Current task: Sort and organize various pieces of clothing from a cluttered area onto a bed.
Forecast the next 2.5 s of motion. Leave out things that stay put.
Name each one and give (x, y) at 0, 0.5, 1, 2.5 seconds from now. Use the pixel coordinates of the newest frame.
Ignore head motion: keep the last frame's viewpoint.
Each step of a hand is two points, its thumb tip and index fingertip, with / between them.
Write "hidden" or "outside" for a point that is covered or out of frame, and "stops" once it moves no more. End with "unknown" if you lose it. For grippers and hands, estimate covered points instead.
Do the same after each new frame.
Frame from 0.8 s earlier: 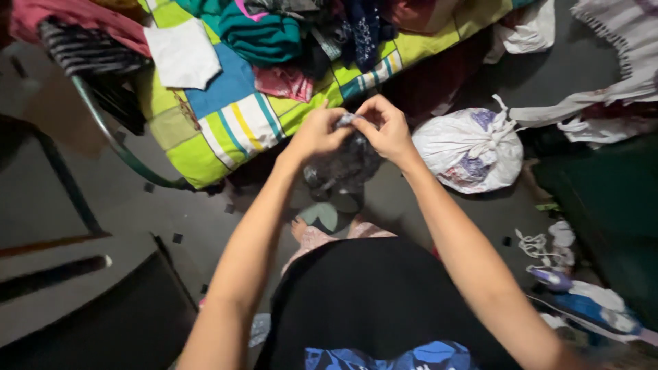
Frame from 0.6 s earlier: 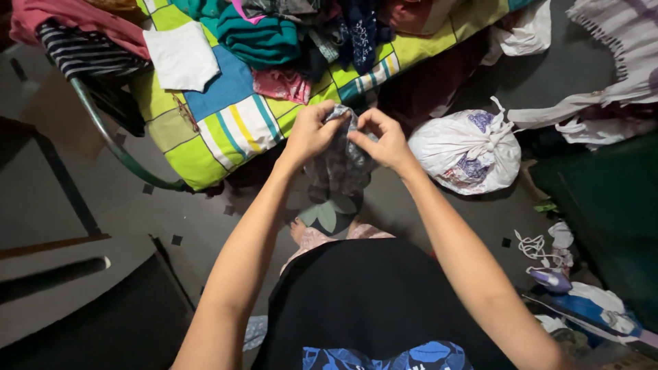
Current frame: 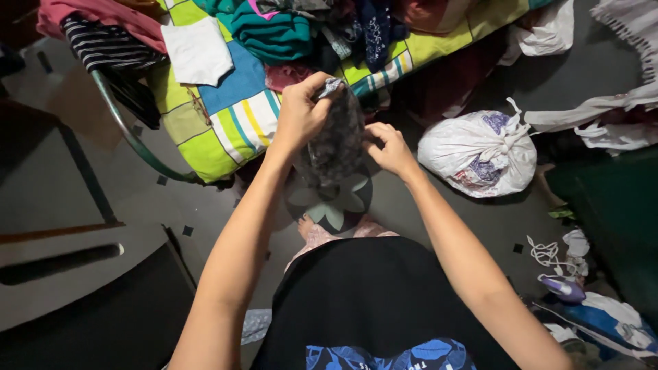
grey floral-patterned garment: (333, 139) (321, 143) (314, 118) (353, 205)
left hand: (334, 91)/(336, 83) (344, 112)/(336, 106) (263, 78)/(254, 85) (316, 153)/(293, 174)
right hand: (363, 145)/(363, 132) (339, 155)/(334, 137) (394, 106)/(381, 87) (356, 185)/(338, 186)

